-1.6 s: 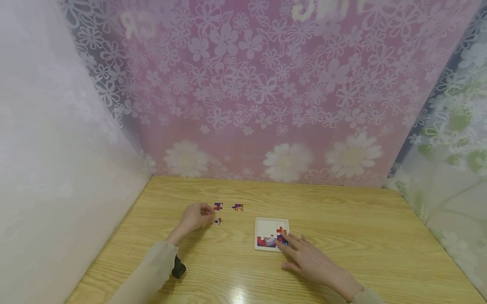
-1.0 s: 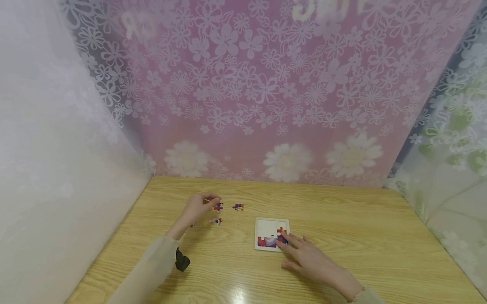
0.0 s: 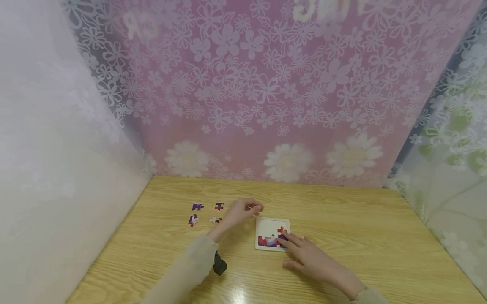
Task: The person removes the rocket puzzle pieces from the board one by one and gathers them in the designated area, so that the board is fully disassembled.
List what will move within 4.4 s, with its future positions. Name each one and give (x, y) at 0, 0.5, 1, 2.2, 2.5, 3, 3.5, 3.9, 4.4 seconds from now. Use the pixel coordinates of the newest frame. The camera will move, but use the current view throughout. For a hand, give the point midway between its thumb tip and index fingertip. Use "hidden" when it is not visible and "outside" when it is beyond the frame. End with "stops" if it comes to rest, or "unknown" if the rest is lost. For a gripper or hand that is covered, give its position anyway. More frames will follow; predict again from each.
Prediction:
orange and purple puzzle piece: (282, 233) (282, 233) (282, 233) (284, 231) (284, 232) (285, 232) (283, 229) (277, 223) (267, 218)
left hand: (267, 207) (282, 217) (287, 222) (289, 221) (292, 222) (291, 228) (287, 224) (281, 217) (271, 211)
right hand: (284, 248) (289, 248) (294, 252) stops

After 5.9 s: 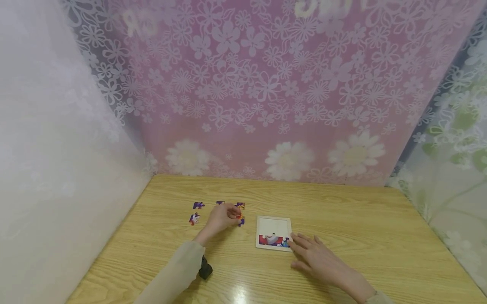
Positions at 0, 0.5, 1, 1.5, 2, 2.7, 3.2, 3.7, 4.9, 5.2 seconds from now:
left hand: (246, 217) (248, 212) (259, 216) (268, 225) (267, 229) (271, 233) stops
right hand: (293, 251) (294, 251) (295, 249) (285, 251) (280, 252) (279, 253) unknown

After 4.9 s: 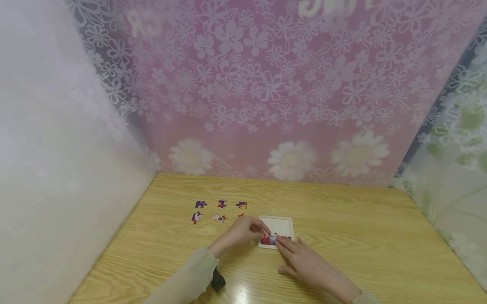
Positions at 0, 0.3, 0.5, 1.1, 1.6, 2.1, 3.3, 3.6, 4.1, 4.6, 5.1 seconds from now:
red puzzle piece: (266, 239) (266, 239) (266, 238) (257, 230) (235, 227) (213, 228) (191, 235) stops
left hand: (272, 235) (271, 234) (271, 233) (261, 224) (239, 221) (217, 222) (198, 233) (197, 226) (209, 207) (233, 208) (257, 215)

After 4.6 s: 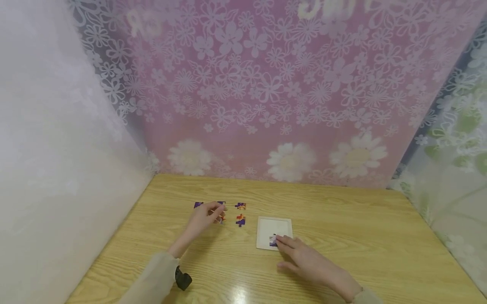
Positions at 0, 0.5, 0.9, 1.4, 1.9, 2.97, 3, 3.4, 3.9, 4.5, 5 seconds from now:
white and purple puzzle piece: (272, 241) (272, 241) (272, 241) (272, 241) (272, 241) (275, 240) (275, 240) (274, 240) (274, 241) (266, 234) (249, 230)
left hand: (231, 209) (255, 216) (274, 220) (281, 228) (283, 227) (283, 231) (283, 231) (283, 233) (280, 236) (273, 226) (257, 223)

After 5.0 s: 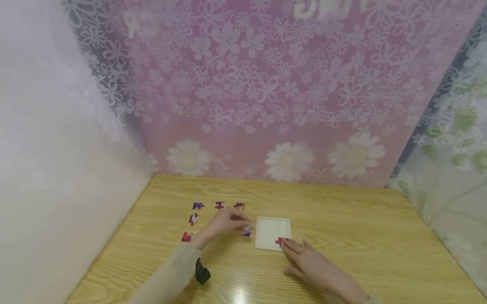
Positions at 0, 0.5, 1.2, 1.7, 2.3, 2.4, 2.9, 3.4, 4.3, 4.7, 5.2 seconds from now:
white and purple puzzle piece: (247, 231) (223, 229) (214, 235) stops
left hand: (255, 223) (229, 220) (223, 229) (222, 231) (230, 215) (235, 215) (266, 219) (286, 231) (287, 232) (287, 234) (287, 237)

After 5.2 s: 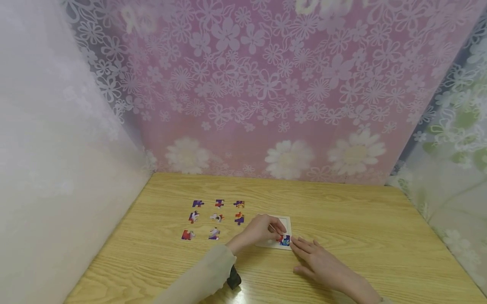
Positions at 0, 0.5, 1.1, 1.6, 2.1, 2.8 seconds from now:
blue and red puzzle piece: (285, 240) (285, 241) (279, 233) (262, 227) (240, 227) (237, 233)
left hand: (287, 235) (288, 238) (282, 230) (265, 223) (245, 222) (242, 231)

